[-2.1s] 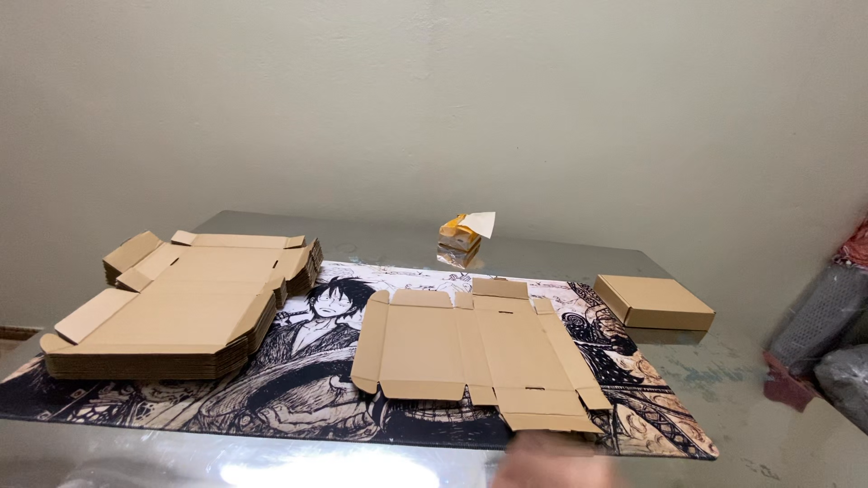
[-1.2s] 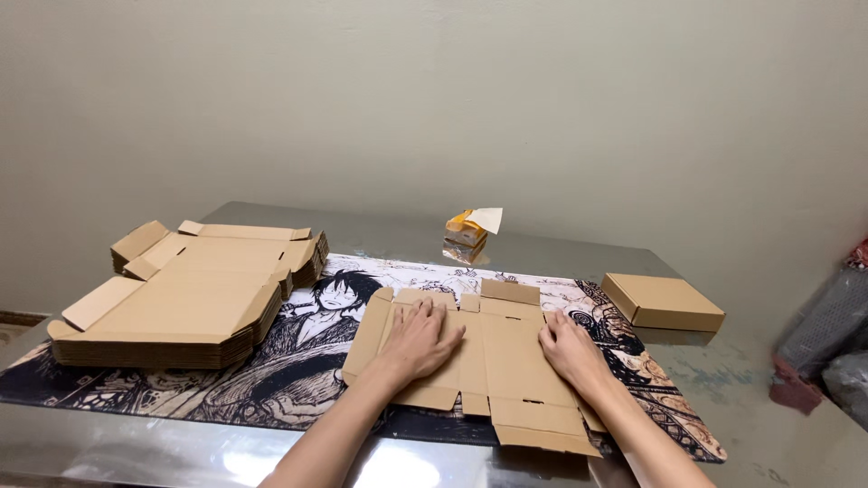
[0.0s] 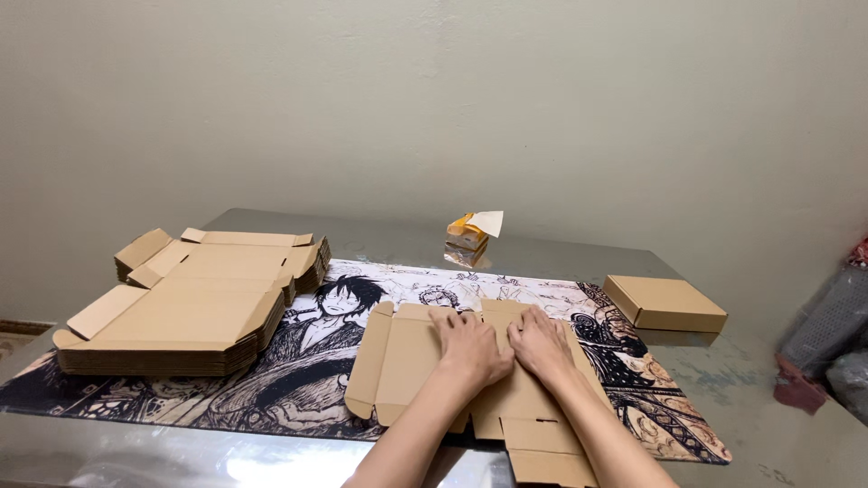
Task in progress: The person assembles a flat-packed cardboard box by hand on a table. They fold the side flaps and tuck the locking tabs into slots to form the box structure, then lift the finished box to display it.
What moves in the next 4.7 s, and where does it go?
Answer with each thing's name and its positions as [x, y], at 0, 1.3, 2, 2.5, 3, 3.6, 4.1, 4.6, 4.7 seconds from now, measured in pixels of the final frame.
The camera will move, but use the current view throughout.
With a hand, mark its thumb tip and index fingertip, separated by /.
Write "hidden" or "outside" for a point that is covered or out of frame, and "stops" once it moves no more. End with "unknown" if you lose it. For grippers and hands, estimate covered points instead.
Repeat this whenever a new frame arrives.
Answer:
left hand: [513, 355]/[483, 336] [509, 341]/[500, 321] [508, 341]/[502, 323] [510, 335]/[495, 336] [512, 341]/[500, 350] [516, 343]/[502, 342] [512, 335]/[495, 340] [517, 343]/[496, 330] [518, 344]/[496, 325]
right hand: [509, 326]/[518, 317] [516, 331]/[514, 332] [515, 330]/[511, 328] [526, 336]/[530, 343] [530, 334]/[535, 343] [533, 332]/[542, 356] [537, 327]/[549, 338] [527, 330]/[534, 342] [522, 330]/[527, 332]

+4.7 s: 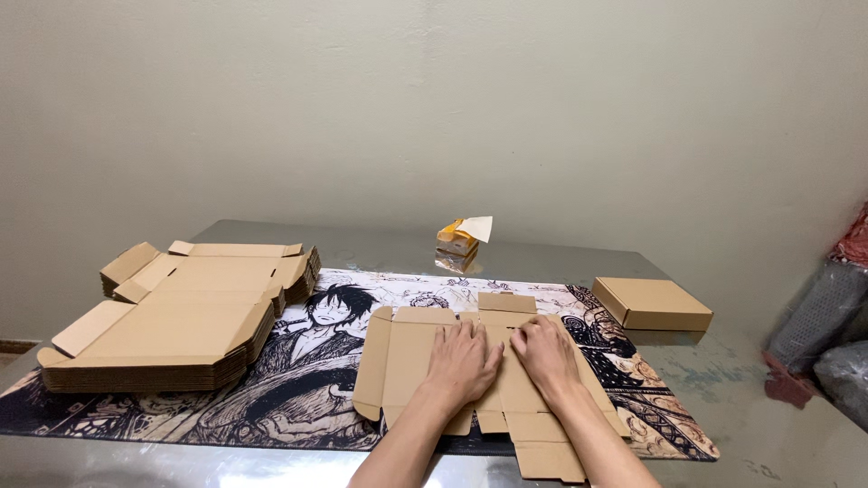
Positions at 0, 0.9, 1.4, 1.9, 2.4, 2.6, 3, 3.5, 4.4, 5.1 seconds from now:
left hand: [508, 348]/[486, 329] [488, 344]/[483, 334] [482, 348]/[478, 343] [457, 345]/[453, 332] [450, 339]/[433, 325] [444, 338]/[424, 324] [438, 335]/[428, 327] [434, 335]/[425, 319] [434, 333]/[425, 318] [422, 338]/[416, 322]
right hand: [513, 334]/[517, 335] [484, 334]/[486, 343] [482, 336]/[473, 332] [480, 341]/[469, 342] [451, 333]/[456, 332] [448, 334]/[454, 334] [441, 334]/[443, 326] [445, 335]/[443, 328] [452, 332]/[456, 338] [460, 347]/[452, 325]

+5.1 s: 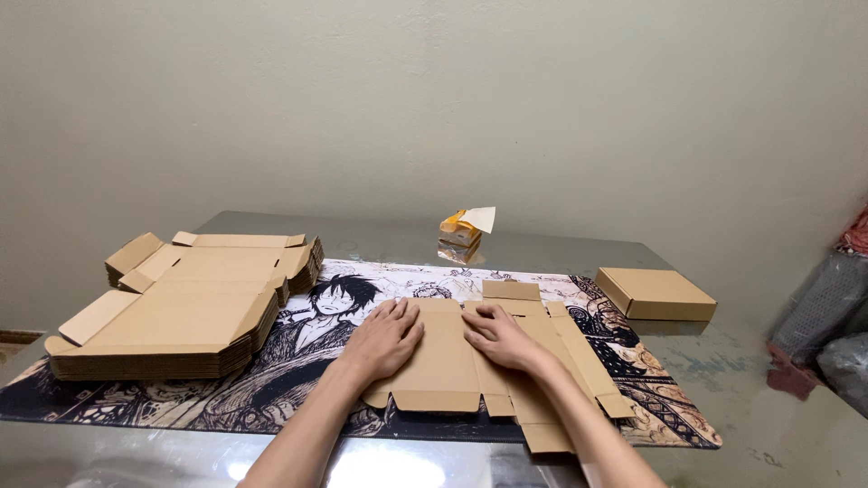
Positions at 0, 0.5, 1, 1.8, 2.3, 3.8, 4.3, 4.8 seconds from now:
flat brown cardboard box blank: [488, 351] [487, 352] [487, 353] [482, 357] [467, 358] [461, 354] stops
left hand: [425, 328]/[419, 312] [427, 333]/[414, 324] [435, 338]/[418, 325] [464, 401]/[453, 346] [462, 400]/[448, 352] [499, 433]/[447, 347] [482, 435]/[445, 357] [405, 402]/[397, 337]
right hand: [463, 337]/[456, 315] [471, 400]/[464, 323] [476, 410]/[468, 323] [477, 414]/[475, 328] [479, 411]/[464, 322] [543, 405]/[541, 358] outside/[526, 384] [573, 392]/[561, 378]

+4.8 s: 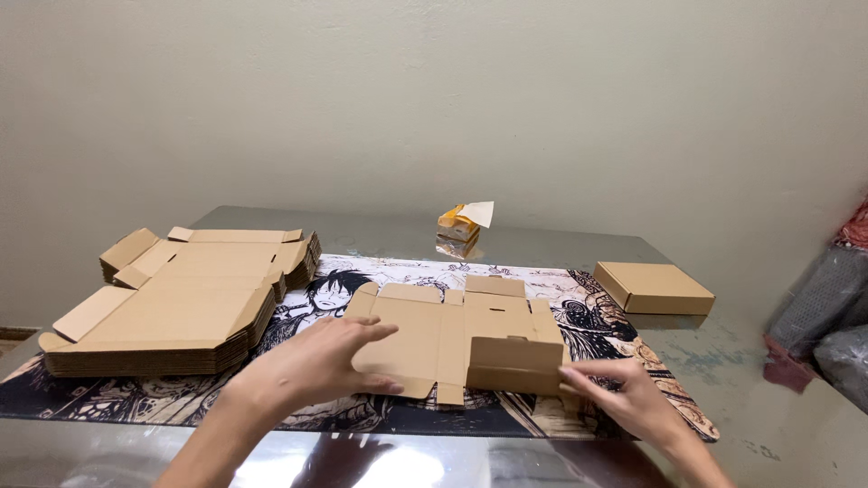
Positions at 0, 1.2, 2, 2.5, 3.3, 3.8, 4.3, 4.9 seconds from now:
flat brown cardboard box blank: [457, 343] [486, 277] [484, 325] [462, 322] stops
left hand: [401, 398]/[393, 332] [335, 260]/[317, 249] [445, 404]/[440, 387] [433, 385]/[422, 366] stops
right hand: [571, 387]/[559, 372] [607, 364]/[594, 344] [586, 356]/[583, 345] [559, 376]/[554, 363] [570, 370]/[566, 360] unknown

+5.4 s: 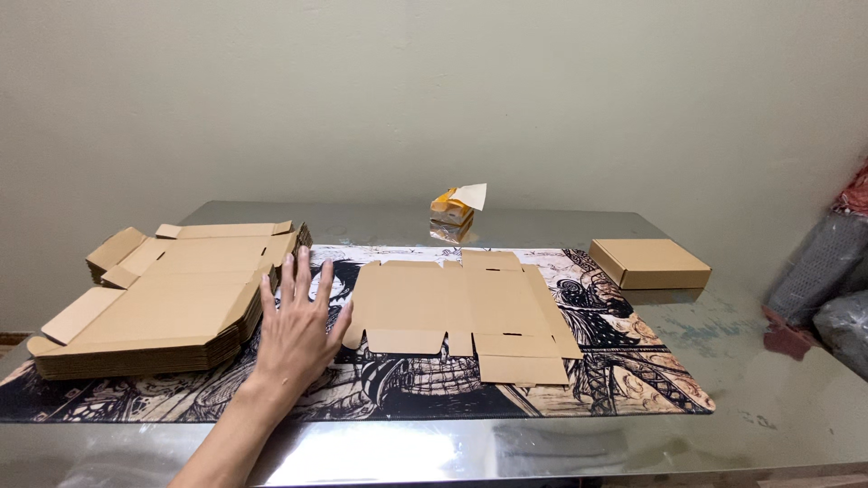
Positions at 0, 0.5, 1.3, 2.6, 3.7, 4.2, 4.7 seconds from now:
left hand: [349, 307]/[332, 268] [367, 314]/[355, 261] [377, 326]/[388, 277] [345, 314]/[356, 290] unknown

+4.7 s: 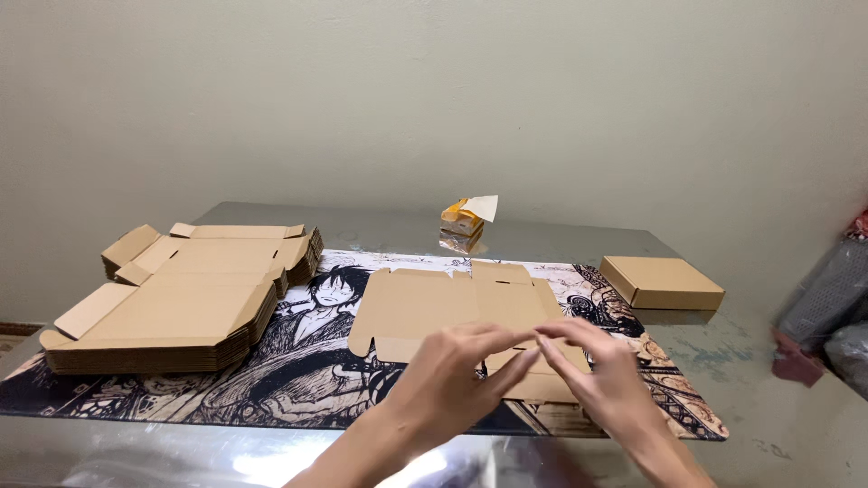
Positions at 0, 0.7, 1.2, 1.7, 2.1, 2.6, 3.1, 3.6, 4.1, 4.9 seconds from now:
flat brown cardboard box blank: [471, 312] [462, 295] [461, 295] [461, 295] [461, 296] [461, 296] [463, 300] [466, 303] [467, 304] [499, 314]
left hand: [540, 369]/[542, 346] [513, 348]/[498, 344] [510, 351]/[504, 330] [513, 351]/[513, 353] [516, 356]/[515, 353] [517, 358]/[522, 349] [522, 366]/[523, 359] [524, 368]/[525, 366] [526, 371]/[527, 369] [419, 383]/[422, 362]
right hand: [543, 358]/[537, 341] [528, 337]/[548, 347] [533, 339]/[541, 335] [538, 342]/[547, 331] [537, 343]/[542, 330] [527, 343]/[528, 327] [529, 352]/[533, 337] [529, 354]/[533, 339] [522, 352]/[522, 339] [561, 373]/[550, 364]

